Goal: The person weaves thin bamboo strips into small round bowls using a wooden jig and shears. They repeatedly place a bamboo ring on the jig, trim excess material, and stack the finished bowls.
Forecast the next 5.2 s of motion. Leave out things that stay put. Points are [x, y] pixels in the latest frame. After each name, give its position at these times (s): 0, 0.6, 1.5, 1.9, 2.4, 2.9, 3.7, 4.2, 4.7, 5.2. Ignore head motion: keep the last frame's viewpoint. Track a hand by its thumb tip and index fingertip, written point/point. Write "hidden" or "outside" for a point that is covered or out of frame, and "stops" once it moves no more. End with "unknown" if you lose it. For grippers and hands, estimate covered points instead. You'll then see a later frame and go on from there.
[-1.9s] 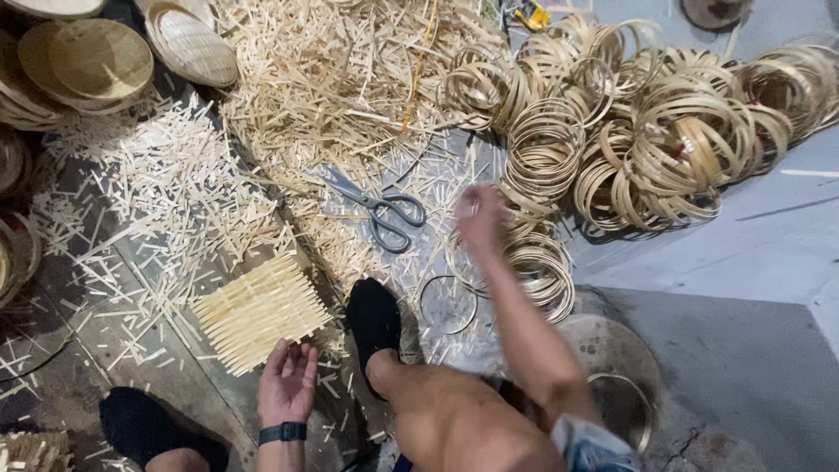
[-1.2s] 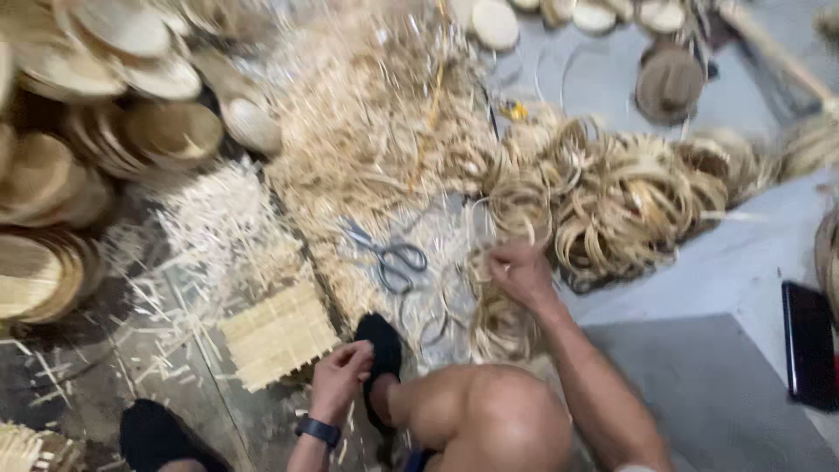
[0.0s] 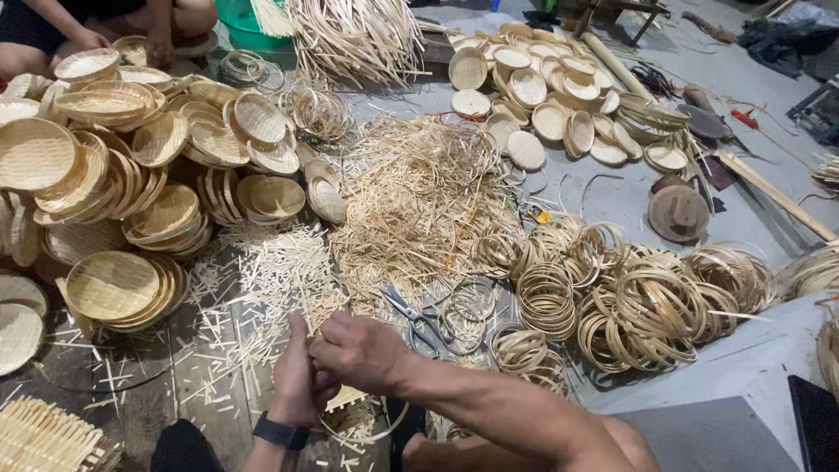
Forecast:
thin bamboo ring: [362, 399] [336, 355] [328, 347] [329, 354] [331, 370] [320, 373] [322, 379] [338, 379] [340, 388] [351, 381]
left hand: [287, 316]/[304, 363] [296, 321]/[305, 334] [286, 322]/[280, 346] [284, 325]/[280, 347] [284, 359]/[281, 358] [288, 381]/[281, 378] [292, 393]/[284, 386] [304, 376]/[301, 378] [313, 378]/[310, 369] [341, 352]/[339, 346]
right hand: [321, 358]/[326, 352] [349, 300]/[343, 314] [340, 306]/[366, 325] [352, 311]/[363, 326] [353, 340]/[356, 334] [346, 356]/[350, 350] [348, 360]/[351, 354] [364, 358]/[367, 356] [366, 364]/[373, 360] [351, 411]/[356, 417]

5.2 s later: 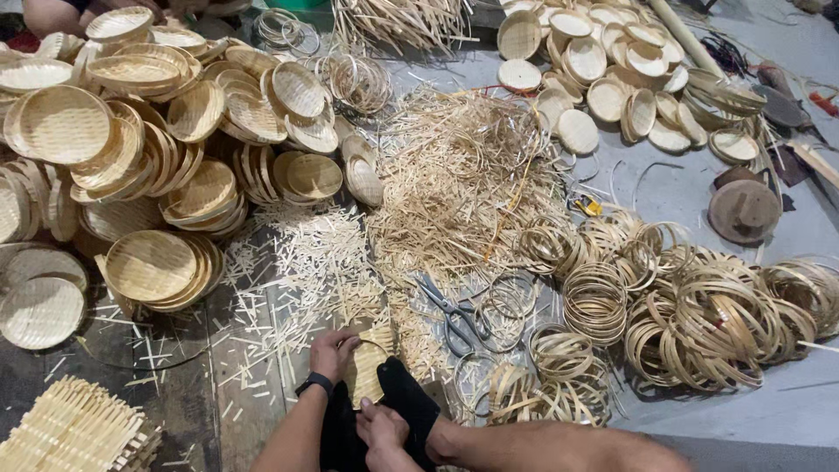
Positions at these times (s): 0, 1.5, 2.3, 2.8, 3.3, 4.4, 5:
left hand: [355, 340]/[352, 334] [354, 338]/[352, 333] [355, 336]/[351, 337] [354, 341]/[351, 347] [358, 337]/[349, 347] [352, 341]/[346, 346] [342, 343]/[330, 332]
right hand: [362, 400]/[367, 406] [365, 396]/[367, 384] [369, 387]/[382, 397] [374, 350]/[384, 358] [549, 207]/[589, 166] [378, 352]/[382, 348] [345, 324]/[350, 335]

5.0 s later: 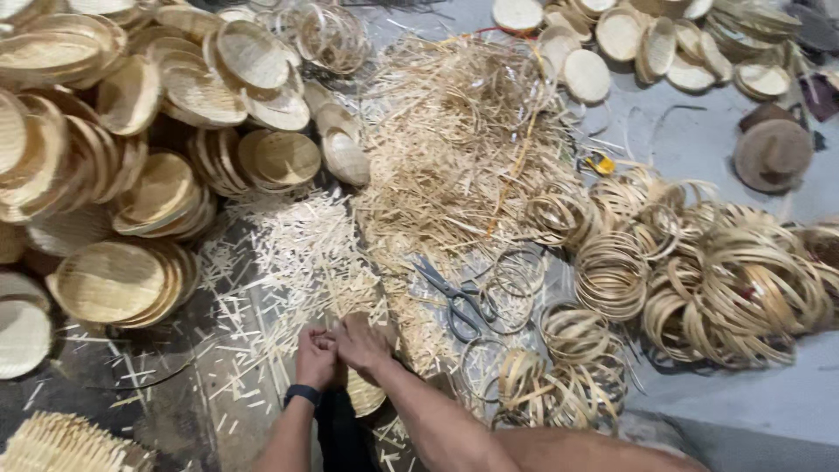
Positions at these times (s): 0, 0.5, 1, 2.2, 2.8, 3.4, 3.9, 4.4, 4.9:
thin bamboo ring: [359, 375] [345, 377] [347, 382] [348, 390] hidden hidden hidden hidden [337, 365]
woven bamboo mat: [363, 384] [363, 384] [363, 384] [346, 412] [358, 423] hidden hidden hidden [319, 333]
grey-handled metal shears: [455, 298] [455, 298] [455, 298] [455, 298] [455, 298] [437, 304] [436, 312] [407, 329] [388, 331]
left hand: [339, 334]/[324, 322] [315, 369]/[314, 371] [315, 368]/[313, 374] [315, 376]/[297, 378] [346, 411]/[353, 397] [356, 394]/[317, 359] [352, 384]/[320, 342] [350, 383]/[321, 348] [361, 378]/[325, 350]
right hand: [337, 319]/[345, 328] [314, 352]/[330, 347] [311, 357]/[316, 352] [320, 355]/[335, 357] [466, 341]/[470, 340] [436, 342]/[457, 308] [461, 332]/[463, 314] [417, 353]/[428, 336] [409, 361]/[421, 332]

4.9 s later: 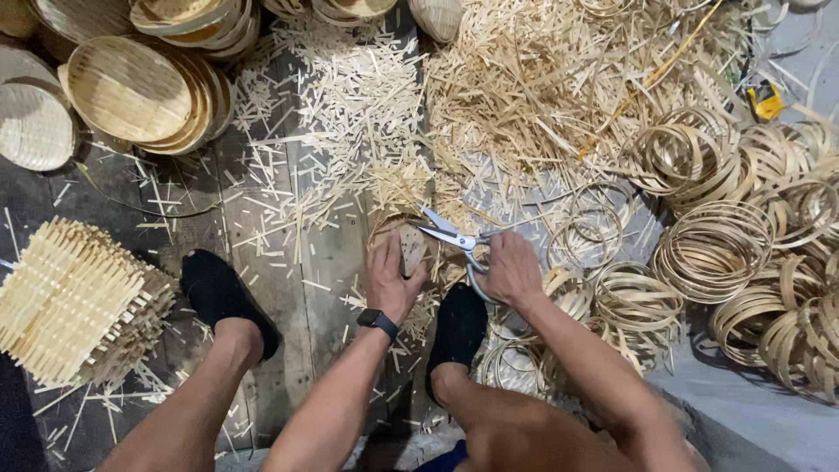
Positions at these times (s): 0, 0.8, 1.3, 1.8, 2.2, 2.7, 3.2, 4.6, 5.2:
thin bamboo ring: [400, 246] [401, 249] [396, 247] [392, 255] [391, 254] [395, 258] [394, 261] [418, 279] [410, 270]
woven bamboo mat: [397, 236] [401, 241] [395, 243] [391, 250] [390, 251] [395, 254] hidden hidden hidden
grey-handled metal shears: [468, 244] [486, 239] [470, 241] [462, 242] [462, 244] [462, 246] [457, 248] [493, 216] [493, 216]
round wooden jig with block handle: [405, 249] [405, 250] [401, 250] [401, 260] [394, 256] [400, 257] [400, 262] [417, 288] [411, 274]
left hand: [419, 267]/[392, 228] [408, 283]/[404, 236] [417, 280]/[382, 233] [417, 284]/[405, 234] [403, 277]/[379, 236] [397, 279]/[393, 236] [415, 272]/[392, 239] [405, 265]/[407, 250] [381, 253]/[371, 237]
right hand: [473, 268]/[496, 244] [495, 252]/[511, 241] [477, 256]/[493, 239] [471, 262]/[491, 236] [473, 265]/[491, 240] [476, 255]/[490, 243] [472, 268]/[488, 250] [431, 267]/[429, 254] [461, 255]/[476, 236]

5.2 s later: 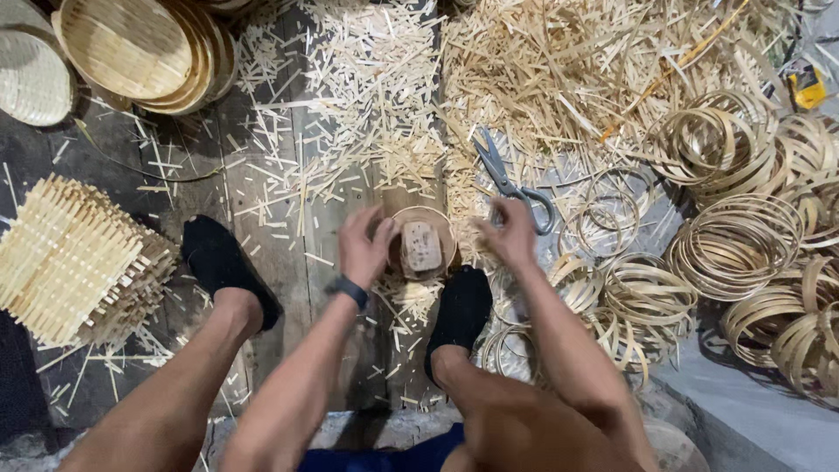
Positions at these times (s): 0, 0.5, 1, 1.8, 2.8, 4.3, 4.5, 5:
grey-handled metal shears: [510, 187] [511, 238] [484, 243] [510, 185] stops
round wooden jig with block handle: [421, 245] [412, 238] [413, 239] [422, 248] [424, 261] [430, 251] [429, 225] hidden
left hand: [391, 222]/[382, 204] [428, 258]/[422, 221] [430, 263]/[424, 220] [395, 241]/[386, 232] [399, 254]/[405, 235] [416, 229]/[409, 221] [404, 219]/[395, 204] [399, 222]/[402, 229]
right hand: [473, 228]/[491, 209] [511, 257]/[523, 250] [501, 256]/[511, 248] [435, 216]/[439, 203] [453, 241]/[451, 229] [435, 239]/[443, 205] [434, 268]/[460, 209] [439, 219]/[440, 226]

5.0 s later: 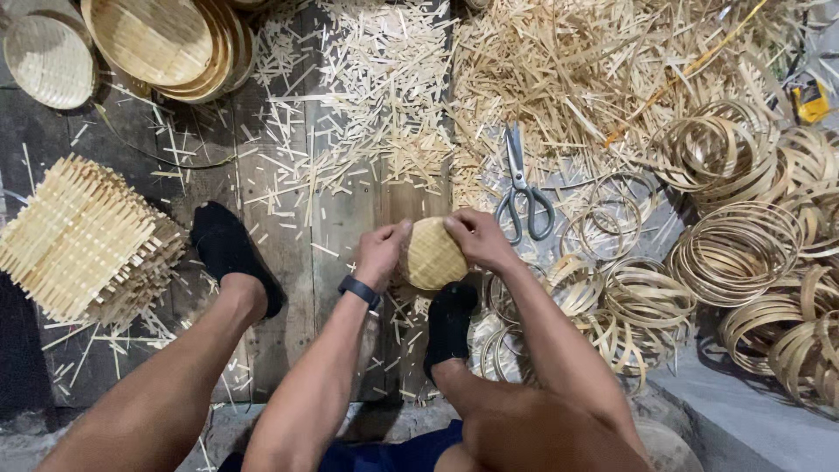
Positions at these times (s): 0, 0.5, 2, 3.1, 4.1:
thin bamboo ring: [433, 253] [431, 248] [428, 262] [408, 240] [418, 250]
woven bamboo mat: [433, 253] [430, 249] [428, 268] [405, 240] [418, 250]
round wooden jig with block handle: hidden hidden hidden [425, 239] [515, 206]
left hand: [407, 223]/[409, 230] [409, 206]/[415, 223] [425, 247]/[414, 210] [394, 217]/[393, 200] [374, 216]/[399, 223]
right hand: [447, 221]/[447, 228] [431, 206]/[439, 220] [428, 261]/[430, 232] [422, 246]/[466, 208] [445, 213]/[441, 226]

